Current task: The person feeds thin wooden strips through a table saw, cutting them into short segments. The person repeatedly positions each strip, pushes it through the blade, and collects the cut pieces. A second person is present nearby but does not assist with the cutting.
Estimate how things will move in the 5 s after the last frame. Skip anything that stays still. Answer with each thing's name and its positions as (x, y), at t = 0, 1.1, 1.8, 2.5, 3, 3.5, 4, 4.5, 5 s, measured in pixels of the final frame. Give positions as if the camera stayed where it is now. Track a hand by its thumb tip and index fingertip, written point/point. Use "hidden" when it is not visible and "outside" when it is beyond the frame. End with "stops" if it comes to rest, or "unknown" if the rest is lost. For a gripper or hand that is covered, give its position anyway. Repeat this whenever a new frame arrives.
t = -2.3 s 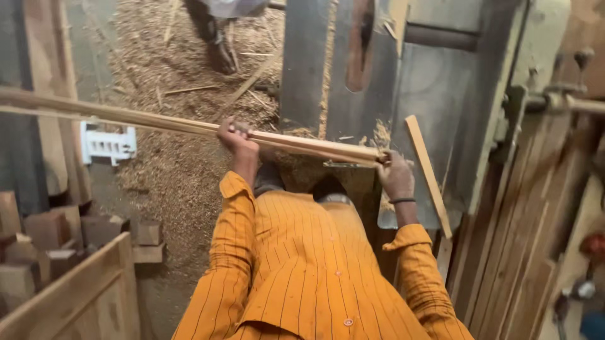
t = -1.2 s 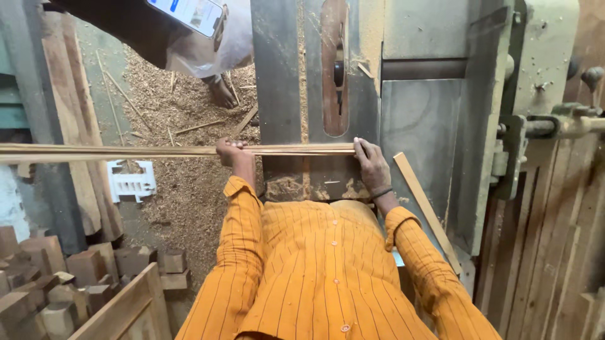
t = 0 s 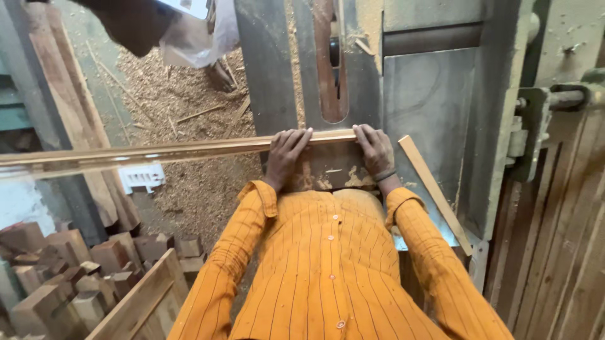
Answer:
bundle of long thin wooden strips: (180, 151) (183, 113) (174, 107) (180, 96) (172, 91) (171, 90) (162, 98) (154, 110) (167, 112)
left hand: (306, 147)/(310, 127) (281, 110)/(294, 93) (277, 109)/(285, 91) (276, 99)/(282, 81) (275, 91)/(281, 73) (275, 85)/(280, 66) (278, 109)/(285, 93) (282, 127)/(293, 112) (279, 125)/(294, 110)
right hand: (361, 140)/(356, 125) (353, 103)/(356, 93) (293, 103)/(288, 81) (291, 95)/(286, 73) (289, 85)/(284, 61) (289, 77)/(284, 54) (294, 107)/(290, 86) (320, 128)/(328, 111) (378, 63)/(368, 49)

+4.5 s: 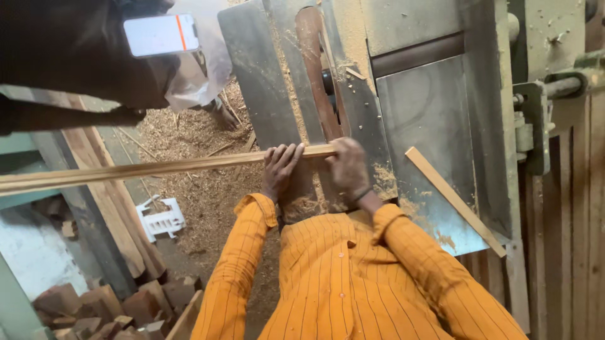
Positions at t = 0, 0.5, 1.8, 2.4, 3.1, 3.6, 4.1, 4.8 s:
bundle of long thin wooden strips: (172, 166) (184, 165) (152, 170) (154, 174) (187, 166) (191, 164) (202, 148) (203, 140)
left hand: (292, 160)/(300, 144) (288, 159)/(301, 143) (291, 156)/(301, 141) (291, 155)/(299, 138) (308, 153)/(313, 134) (304, 139)/(310, 121) (302, 130)/(308, 110) (300, 119)/(307, 98)
right hand: (329, 156)/(334, 139) (372, 87)/(361, 76) (369, 138)/(374, 119) (353, 153)/(357, 129) (365, 140)/(361, 122) (360, 124)/(354, 105) (363, 114)/(355, 96) (362, 102)/(353, 83)

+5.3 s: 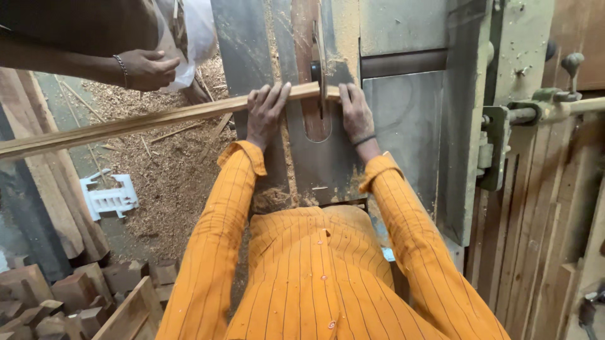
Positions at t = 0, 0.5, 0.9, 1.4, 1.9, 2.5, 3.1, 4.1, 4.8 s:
bundle of long thin wooden strips: (163, 117) (144, 130) (125, 128) (151, 154) (163, 154) (173, 133) (175, 113) (159, 120) (147, 122)
bunch of short wooden segments: (335, 93) (322, 133) (264, 115) hidden hidden hidden hidden hidden hidden
bunch of short wooden segments: hidden hidden hidden hidden hidden hidden hidden (328, 73) (340, 101)
left hand: (277, 104)/(287, 85) (288, 164)/(294, 154) (289, 176)/(297, 161) (289, 170)/(297, 153) (300, 144)/(309, 123) (288, 122)/(293, 104) (286, 106)/(294, 89) (281, 81)/(290, 62) (282, 88)/(288, 67)
right hand: (346, 100)/(342, 82) (326, 140)/(328, 126) (270, 123)/(268, 107) (327, 159)/(327, 145) (341, 135)/(334, 119) (343, 114)/(336, 97) (343, 102)/(335, 84) (339, 77)/(332, 57) (349, 106)/(345, 88)

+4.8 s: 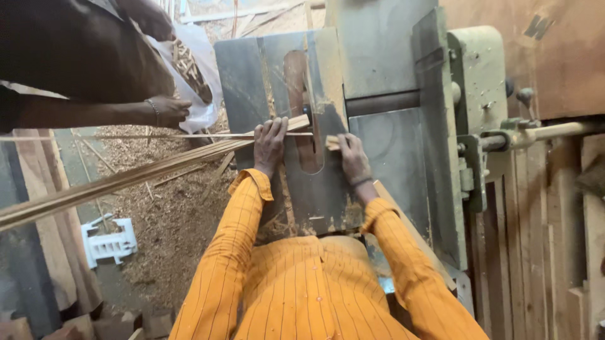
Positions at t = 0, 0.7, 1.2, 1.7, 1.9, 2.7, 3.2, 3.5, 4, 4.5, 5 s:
bundle of long thin wooden strips: (159, 167) (146, 190) (134, 202) (128, 207) (122, 207) (155, 204) (171, 204) (176, 207) (162, 208) (168, 200) (179, 165)
bunch of short wooden segments: (334, 143) (292, 179) (270, 155) hidden hidden hidden hidden hidden hidden hidden hidden
left hand: (281, 134)/(286, 116) (290, 223)/(298, 208) (291, 217)/(298, 201) (287, 214)/(295, 198) (287, 214)/(295, 196) (315, 203)/(319, 182) (310, 203)/(316, 184) (310, 203)/(317, 182) (312, 203)/(317, 180) (280, 192)/(287, 172) (280, 160)/(284, 142)
right hand: (342, 147)/(338, 131) (303, 184)/(297, 168) (287, 181)/(290, 159) (305, 226)/(307, 201) (306, 216)/(305, 198) (335, 195)/(342, 187) (338, 195)/(344, 194) (340, 192)/(339, 182) (334, 196)/(328, 179) (336, 180)/(330, 166) (334, 151)/(329, 136)

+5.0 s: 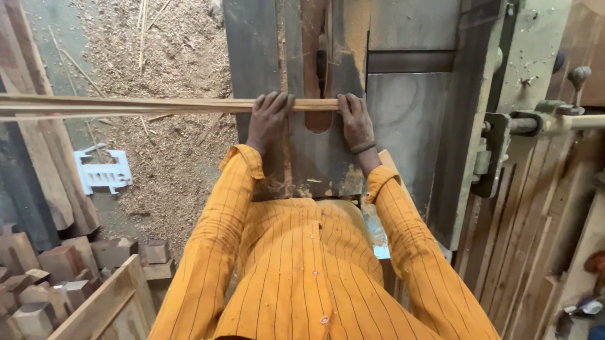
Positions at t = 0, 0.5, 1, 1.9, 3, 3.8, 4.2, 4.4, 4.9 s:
bundle of long thin wooden strips: (172, 106) (178, 94) (166, 96) (158, 100) (132, 136) (135, 144) (135, 146) (142, 149) (145, 149)
bunch of short wooden segments: hidden hidden (334, 79) (345, 126) (264, 103) stops
left hand: (284, 114)/(291, 95) (285, 100)/(291, 82) (283, 87)/(288, 67) (280, 135)/(288, 114) (294, 182)/(300, 163) (293, 174)/(304, 153) (305, 164)/(316, 147) (306, 167)/(318, 146) (284, 164)/(288, 147)
right hand: (344, 111)/(341, 94) (345, 99)/(341, 81) (346, 87)/(342, 68) (353, 130)/(351, 115) (314, 160)/(315, 143) (323, 174)/(321, 157) (333, 165)/(337, 143) (330, 174)/(337, 148) (338, 166)/(336, 146)

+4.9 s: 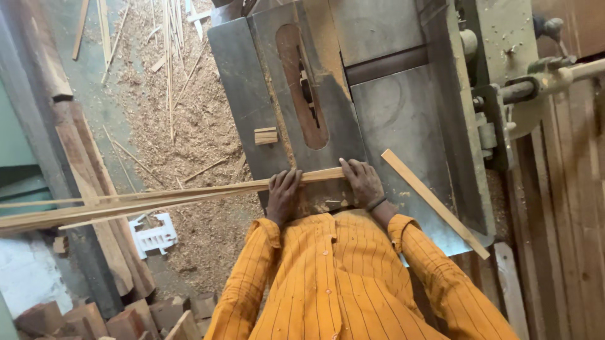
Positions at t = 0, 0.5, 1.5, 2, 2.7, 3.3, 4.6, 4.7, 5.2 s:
bundle of long thin wooden strips: (175, 197) (179, 194) (194, 172) (198, 157) (191, 152) (190, 157) (170, 205) (186, 205) (181, 199)
bunch of short wooden segments: hidden hidden hidden hidden (322, 99) (331, 118) (258, 119) (258, 119) hidden
left hand: (299, 187)/(299, 170) (296, 181)/(297, 163) (295, 148)/(291, 135) (287, 139)/(285, 124) (278, 124)/(279, 107) (282, 131)/(282, 117) (307, 194)/(309, 179) (311, 194)/(311, 177) (317, 187)/(319, 170)
right hand: (350, 177)/(342, 158) (350, 166)/(344, 150) (346, 134)/(339, 119) (343, 120)/(334, 106) (340, 103)/(330, 91) (350, 123)/(341, 111) (316, 154)/(314, 140) (336, 162)/(333, 152) (345, 181)/(341, 166)

